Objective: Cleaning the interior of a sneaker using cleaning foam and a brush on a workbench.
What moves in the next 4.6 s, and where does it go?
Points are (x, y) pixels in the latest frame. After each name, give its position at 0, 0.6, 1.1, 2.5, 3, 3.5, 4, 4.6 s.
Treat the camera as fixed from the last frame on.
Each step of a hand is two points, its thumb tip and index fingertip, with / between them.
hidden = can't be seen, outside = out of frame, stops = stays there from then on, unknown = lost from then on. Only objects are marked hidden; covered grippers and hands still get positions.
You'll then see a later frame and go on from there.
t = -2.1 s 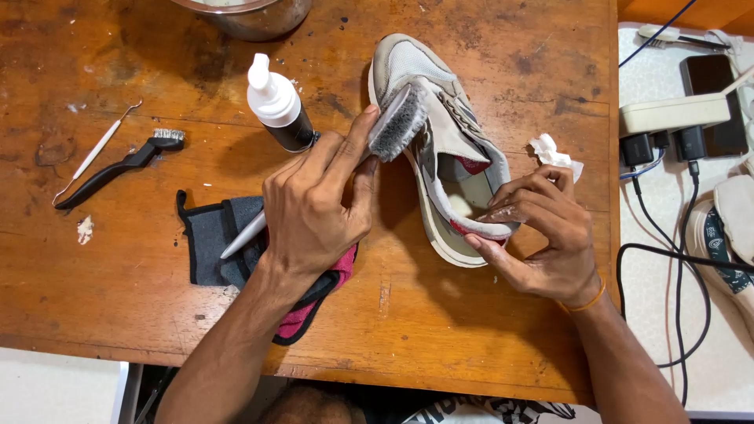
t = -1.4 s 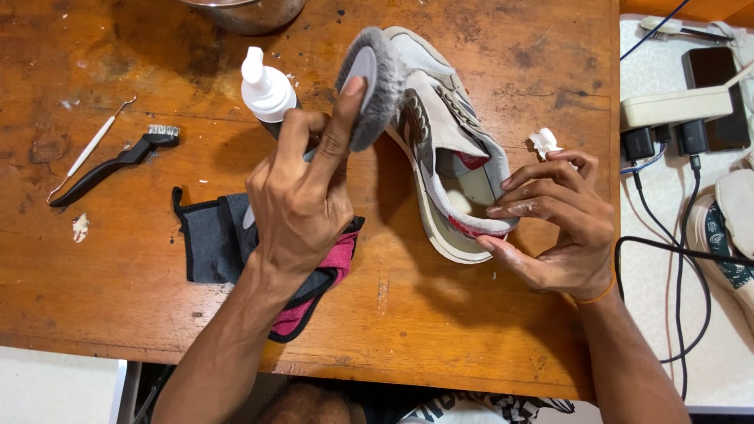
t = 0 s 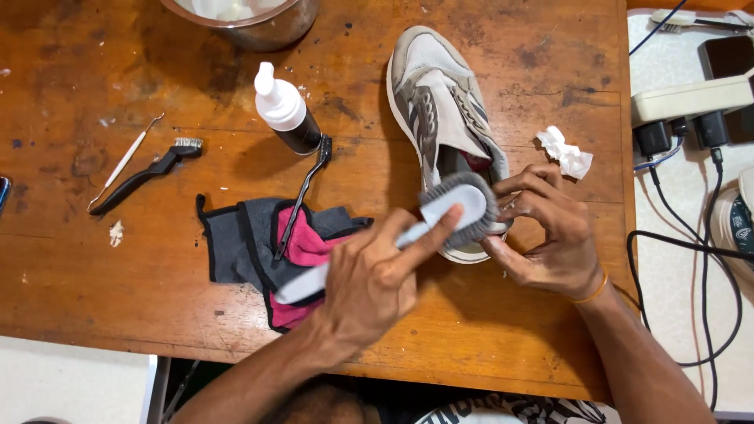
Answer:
white and grey sneaker: (448, 139) (458, 135) (463, 131) (453, 143) (452, 145) (443, 113) (453, 143) (450, 141)
white long-handled brush with grey bristles: (406, 238) (393, 226) (375, 201) (306, 172) (283, 143) (290, 179) (345, 138) (344, 136)
left hand: (403, 243)/(454, 212) (390, 225)/(439, 196) (377, 201)/(417, 173) (404, 181)/(385, 218) (398, 193)/(376, 201) (421, 172)/(428, 129) (370, 138)/(397, 78) (347, 149)/(363, 94)
right hand: (484, 232)/(497, 225) (482, 225)/(492, 216) (474, 229)/(487, 214) (471, 214)/(488, 223) (470, 219)/(489, 222) (471, 223)/(495, 222) (474, 215)/(492, 216) (493, 208)/(495, 201)

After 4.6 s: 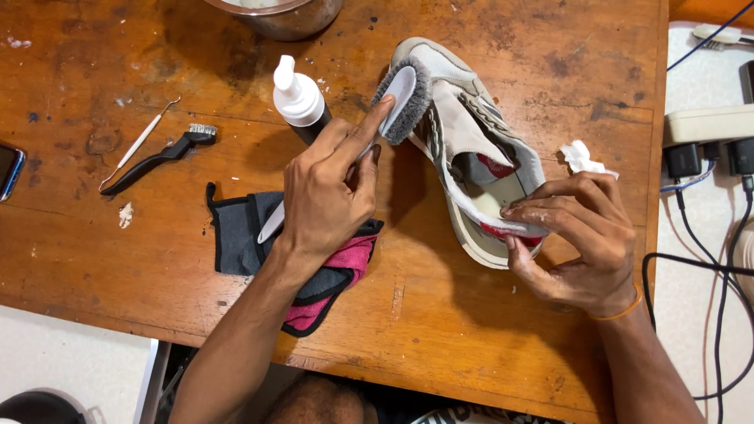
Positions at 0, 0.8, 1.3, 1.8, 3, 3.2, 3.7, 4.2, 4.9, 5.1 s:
white and grey sneaker: (469, 153) (468, 157) (469, 154) (469, 154) (476, 157) (476, 157) (476, 157) (468, 150) (453, 126) (457, 131)
white long-handled brush with grey bristles: (359, 139) (361, 150) (362, 150) (361, 152) (363, 151) (362, 150) (360, 150) (350, 137) (338, 136) (332, 135)
left hand: (362, 152)/(383, 98) (371, 158)/(391, 113) (373, 158)/(393, 114) (375, 155)/(395, 114) (373, 162)/(397, 114) (372, 160)/(395, 111) (369, 161)/(392, 111) (341, 156)/(363, 99) (327, 170)/(355, 96) (324, 170)/(345, 94)
right hand: (509, 224)/(512, 218) (480, 237)/(502, 217) (489, 234)/(507, 193) (537, 251)/(521, 188) (494, 263)/(590, 169) (557, 258)/(580, 188) (577, 206)/(618, 155) (444, 225)/(475, 188) (436, 179)/(463, 152) (455, 169)/(457, 141)

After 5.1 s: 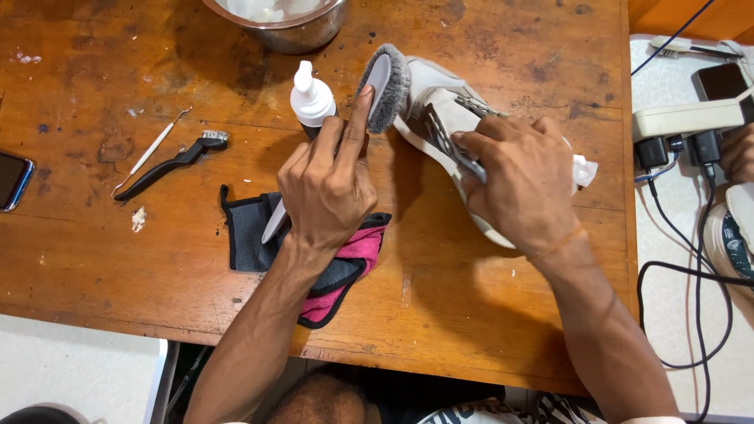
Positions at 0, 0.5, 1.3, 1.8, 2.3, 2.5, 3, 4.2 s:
white and grey sneaker: (457, 127) (473, 151) (456, 155) (459, 156) (458, 157) stops
white long-handled brush with grey bristles: (351, 130) (361, 134) (380, 159) (324, 188) (328, 192) (326, 193) (355, 171) (355, 171)
black foam bottle with white pump: (313, 105) (313, 105) (313, 105) (313, 105) (313, 105) (313, 105) (313, 105) (503, 136)
left hand: (339, 165)/(364, 92) (369, 138)/(377, 99) (377, 164)/(411, 125) (359, 162)/(348, 109) (357, 163)/(353, 125) (358, 165)/(355, 130) (355, 156)/(326, 126) (522, 178)/(551, 72)
right hand: (456, 163)/(457, 138) (531, 147)/(504, 146) (446, 157)/(509, 126) (502, 151)/(514, 131) (504, 159)/(510, 132) (508, 161)/(517, 128) (510, 159)/(514, 126) (505, 176)/(516, 125)

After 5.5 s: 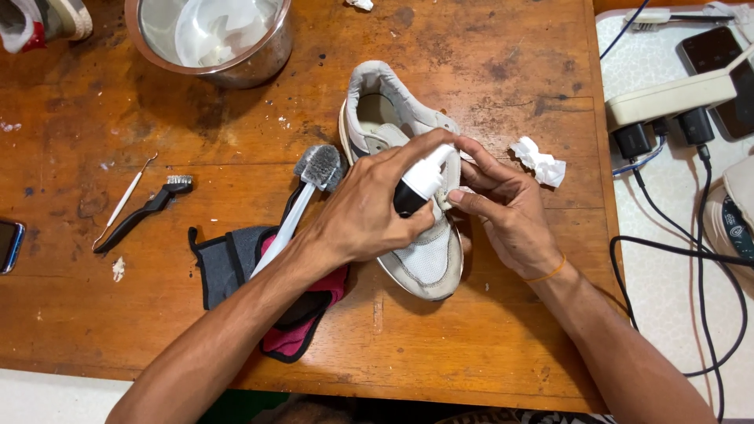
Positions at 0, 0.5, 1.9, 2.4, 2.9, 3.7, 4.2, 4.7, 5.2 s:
white and grey sneaker: (403, 177) (401, 179) (418, 185) (425, 187) (428, 195) (431, 190) (431, 191) (429, 199) (415, 171)
white long-handled brush with grey bristles: (295, 212) (295, 212) (295, 212) (298, 207) (337, 164) (313, 126) (326, 139) (340, 166) (332, 185)
black foam bottle with white pump: (421, 183) (424, 187) (233, 121) stops
left hand: (429, 213)/(448, 127) (428, 215)/(449, 136) (313, 191)/(272, 190) (324, 206)/(316, 193) (401, 182)/(445, 142) (386, 129)/(418, 96) (379, 157)/(440, 119) (406, 178)/(446, 139) (415, 203)/(441, 171)
right hand: (450, 198)/(456, 139) (449, 198)/(456, 138) (467, 183)/(476, 135) (463, 184)/(475, 129) (479, 184)/(474, 135) (472, 188)/(468, 133) (474, 195)/(472, 140) (467, 191)/(462, 141) (473, 189)/(462, 136)

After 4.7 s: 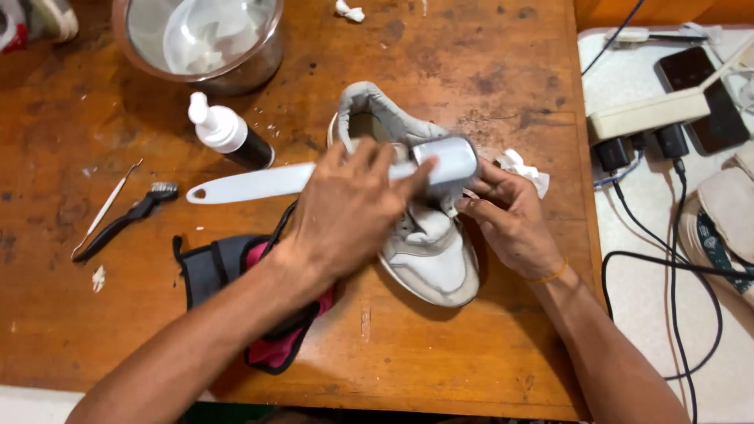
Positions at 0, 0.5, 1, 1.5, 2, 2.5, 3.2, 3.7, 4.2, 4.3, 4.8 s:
white and grey sneaker: (418, 210) (404, 181) (409, 179) (411, 197) (411, 206) (408, 182) (407, 179) (410, 207) (410, 202) (408, 201) (407, 175)
white long-handled brush with grey bristles: (330, 177) (321, 196) (324, 178) (297, 152) (305, 156) (330, 179) (327, 165) (315, 147) (311, 140) (312, 149) (318, 166)
left hand: (395, 189)/(434, 151) (405, 214)/(430, 183) (398, 223)/(437, 191) (389, 172)/(403, 143) (398, 194)/(413, 176) (407, 214)/(434, 192) (398, 226)/(436, 193) (396, 187)/(424, 168) (392, 186)/(423, 162) (382, 186)/(422, 160) (392, 227)/(421, 195)
right hand: (455, 202)/(450, 152) (461, 200)/(450, 148) (471, 202)/(455, 161) (466, 198)/(455, 166) (468, 199)/(458, 170) (467, 198)/(455, 170) (466, 201)/(458, 170) (465, 199)/(455, 167) (457, 203)/(448, 166) (461, 201)/(454, 165) (467, 202)/(456, 169)

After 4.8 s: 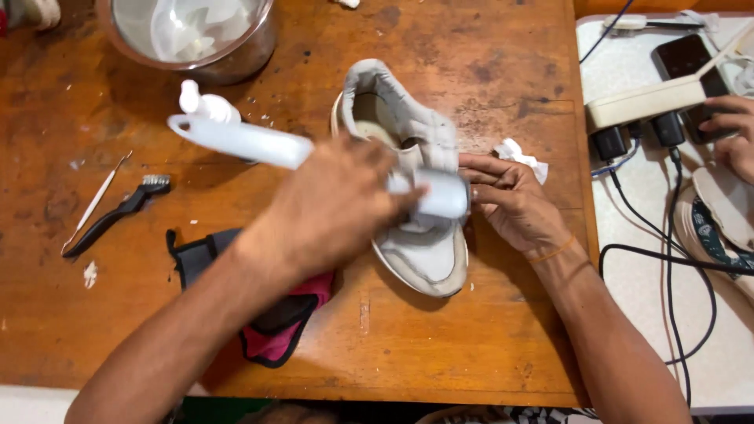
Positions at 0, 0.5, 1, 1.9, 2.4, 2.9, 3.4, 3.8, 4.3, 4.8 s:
white and grey sneaker: (406, 167) (409, 168) (406, 170) (405, 166) (411, 171) (411, 170) (412, 184) (412, 163) (412, 160) (406, 153)
white long-handled brush with grey bristles: (316, 158) (332, 168) (323, 145) (318, 153) (326, 149) (324, 160) (322, 175) (339, 200) (400, 215) (408, 216)
left hand: (392, 219)/(421, 187) (399, 225)/(435, 195) (390, 208)/(428, 178) (392, 209)/(423, 180) (404, 212)/(430, 183) (406, 219)/(429, 190) (377, 170)/(428, 146) (397, 196)/(428, 159) (384, 223)/(425, 160) (385, 228)/(415, 147)
right hand: (467, 194)/(455, 160) (465, 189)/(456, 159) (463, 191)/(453, 158) (481, 159)/(465, 159) (467, 164)/(458, 159) (469, 164)/(462, 162) (471, 162)/(456, 160) (470, 161)/(460, 162) (476, 161)/(463, 145) (462, 173)/(452, 161)

